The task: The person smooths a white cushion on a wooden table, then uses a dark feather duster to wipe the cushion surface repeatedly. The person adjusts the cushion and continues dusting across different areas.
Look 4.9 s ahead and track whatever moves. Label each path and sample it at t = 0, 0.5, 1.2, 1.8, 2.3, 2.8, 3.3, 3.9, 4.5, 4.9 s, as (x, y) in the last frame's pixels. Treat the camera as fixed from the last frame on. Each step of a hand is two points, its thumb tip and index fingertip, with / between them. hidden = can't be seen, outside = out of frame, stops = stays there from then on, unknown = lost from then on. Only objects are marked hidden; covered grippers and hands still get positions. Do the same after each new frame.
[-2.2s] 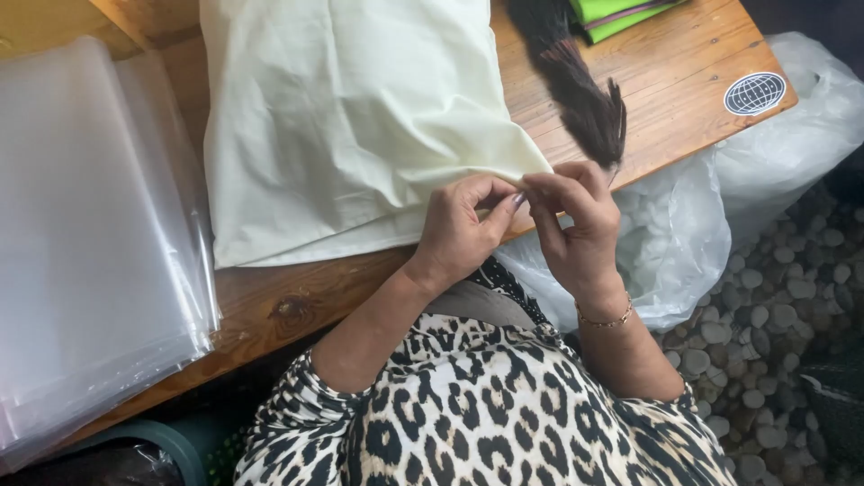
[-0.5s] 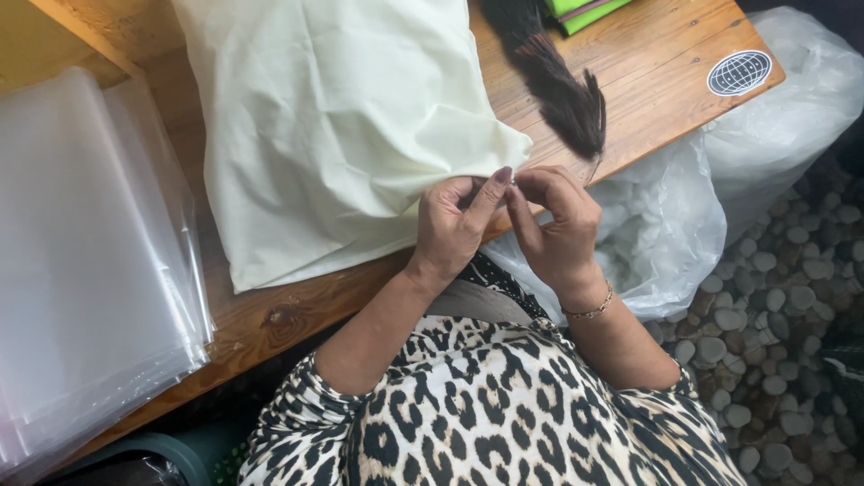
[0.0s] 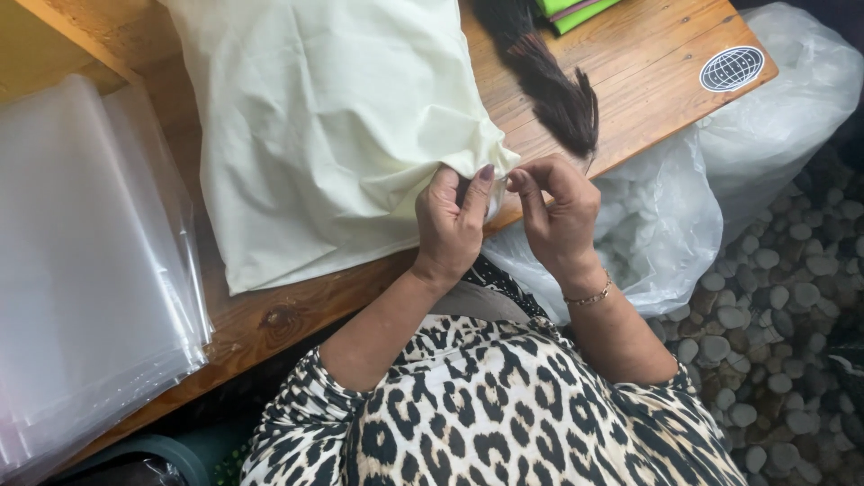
cream-white cushion: (337, 119) (338, 118) (338, 122) (415, 101) (408, 99) (303, 163) (343, 169) (360, 133) (362, 127) (348, 131)
left hand: (485, 160)/(487, 176) (514, 178)/(502, 183) (503, 191)/(498, 194) (333, 209)/(326, 209) (337, 216)/(348, 168) (456, 264)/(478, 216) (296, 127)/(277, 87) (311, 142)/(286, 122) (374, 191)/(333, 140) (348, 143)/(250, 92)
right hand: (517, 169)/(514, 176) (509, 178)/(503, 179) (514, 179)/(511, 188) (665, 110)/(654, 130) (503, 178)/(539, 101) (477, 43)/outside (353, 225)/(324, 167) (392, 129)/(382, 73) (412, 171)/(413, 131) (415, 195)/(396, 120)

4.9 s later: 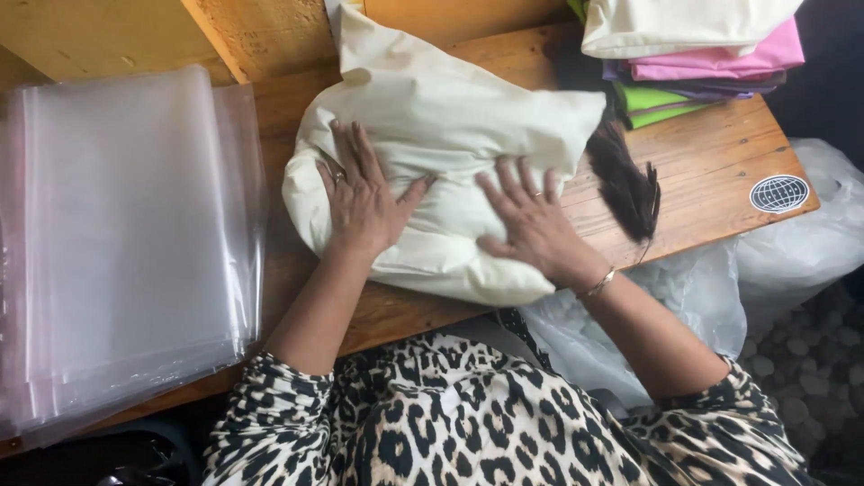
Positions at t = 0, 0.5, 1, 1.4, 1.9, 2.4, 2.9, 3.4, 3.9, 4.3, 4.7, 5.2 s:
cream-white cushion: (439, 175) (440, 171) (445, 160) (440, 190) (437, 186) (446, 177) (448, 166) (467, 148) (458, 153) (467, 150) (473, 149) (467, 193)
left hand: (431, 184)/(358, 121) (423, 177)/(385, 144) (441, 184)/(427, 155) (445, 163)/(414, 85) (443, 162)/(425, 155) (444, 169)/(404, 105) (428, 135)/(396, 115) (466, 235)/(453, 180) (436, 183)/(415, 198) (466, 215)/(416, 148) (469, 183)/(450, 157) (430, 254)/(403, 155)
right hand: (480, 244)/(478, 173) (481, 266)/(471, 238) (457, 218)/(473, 188) (537, 199)/(531, 111) (466, 177)/(448, 137) (468, 169)/(481, 99) (504, 140)/(527, 120) (485, 268)/(466, 191) (493, 223)/(489, 186) (481, 241)/(488, 159) (456, 220)/(457, 173) (573, 232)/(553, 167)

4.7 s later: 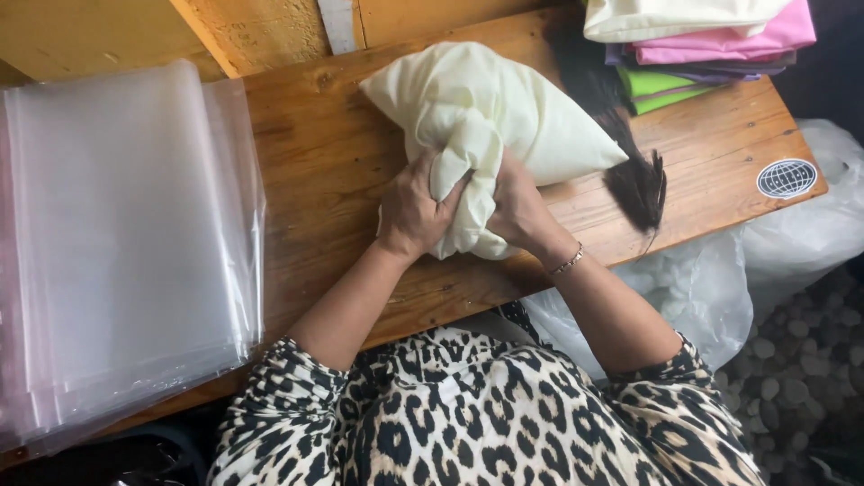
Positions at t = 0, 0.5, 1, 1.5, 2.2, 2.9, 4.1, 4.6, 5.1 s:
cream-white cushion: (473, 142) (468, 188) (454, 186) (449, 190) (470, 150) (425, 161) (431, 166) (425, 167) (429, 180)
dark feather duster: (614, 128) (614, 128) (614, 128) (614, 128) (610, 126) (608, 125) (376, 223) (493, 115) (522, 97)
left hand: (469, 177)/(448, 150) (431, 253)/(401, 150) (443, 142)/(449, 137) (414, 131)/(427, 126) (467, 245)/(390, 122) (446, 231)/(418, 190) (449, 232)/(389, 165) (451, 220)/(390, 163) (466, 231)/(399, 186)
right hand: (456, 216)/(457, 167) (578, 228)/(557, 160) (468, 167)/(466, 103) (522, 173)/(532, 126) (601, 111)/(608, 119) (632, 167)/(637, 146) (481, 248)/(446, 224) (543, 183)/(527, 146) (551, 156)/(555, 132)

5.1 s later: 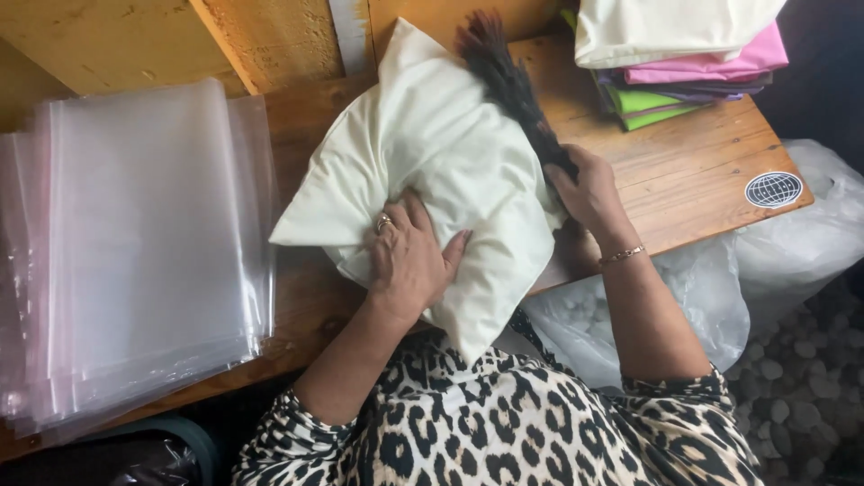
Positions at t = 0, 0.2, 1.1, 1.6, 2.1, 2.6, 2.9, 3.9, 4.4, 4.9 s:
cream-white cushion: (435, 186) (432, 191) (480, 141) (441, 192) (452, 187) (462, 188) (464, 189) (465, 191) (466, 199) (447, 224)
dark feather duster: (520, 108) (478, 79) (480, 129) (443, 127) (538, 120) (453, 141) (584, 89) (522, 127) (535, 124) (546, 92)
left hand: (469, 234)/(406, 192) (477, 235)/(414, 198) (434, 221)/(418, 198) (437, 174)/(400, 149) (451, 196)/(429, 154) (452, 199)/(425, 182) (460, 191)/(427, 187) (468, 201)/(432, 195) (460, 197)/(426, 197) (437, 206)/(405, 141)
right hand: (549, 169)/(553, 147) (513, 142)/(511, 122) (543, 191)/(527, 158) (522, 202)/(510, 171) (582, 188)/(576, 170) (523, 197)/(517, 182) (599, 165)/(601, 143) (562, 198)/(565, 176) (542, 218)/(567, 194) (557, 183)/(579, 144)

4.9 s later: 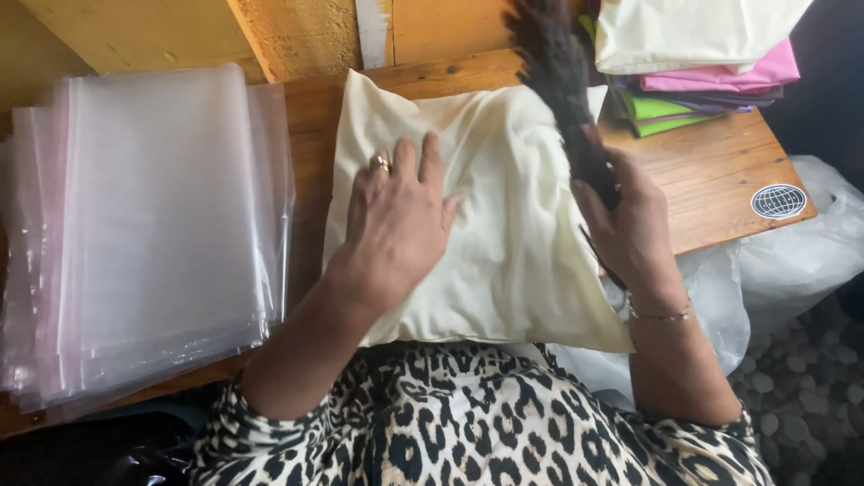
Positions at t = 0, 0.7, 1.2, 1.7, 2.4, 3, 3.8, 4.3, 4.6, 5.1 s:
dark feather duster: (567, 94) (543, 146) (606, 148) (523, 149) (545, 133) (484, 145) (538, 127) (502, 146) (530, 138) (528, 135)
left hand: (456, 201)/(428, 135) (436, 172)/(412, 135) stops
right hand: (574, 184)/(597, 147) (559, 229)/(555, 187) (610, 216)/(612, 184) (556, 230)/(555, 186) (574, 207)/(575, 174) (528, 213)/(525, 190) (564, 190)/(563, 160) (534, 218)/(533, 190) (547, 213)/(549, 179) (558, 206)/(559, 177)

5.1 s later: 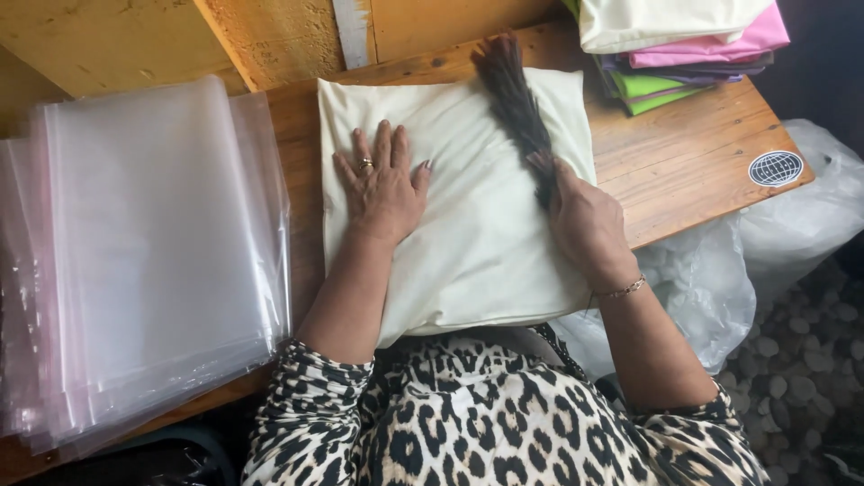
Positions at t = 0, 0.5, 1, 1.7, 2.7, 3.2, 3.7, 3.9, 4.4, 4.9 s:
dark feather duster: (521, 121) (514, 136) (437, 185) (442, 186) (551, 128) (488, 160) (513, 146) (507, 148) (483, 158) (595, 121)
right hand: (557, 191)/(555, 162) (550, 212)/(548, 177) (502, 261)/(489, 224) (506, 269)/(492, 223) (586, 205)/(583, 176) (544, 238)/(534, 202) (558, 226)/(551, 199) (546, 225)/(542, 193) (530, 242)/(521, 200) (608, 196)/(606, 170)

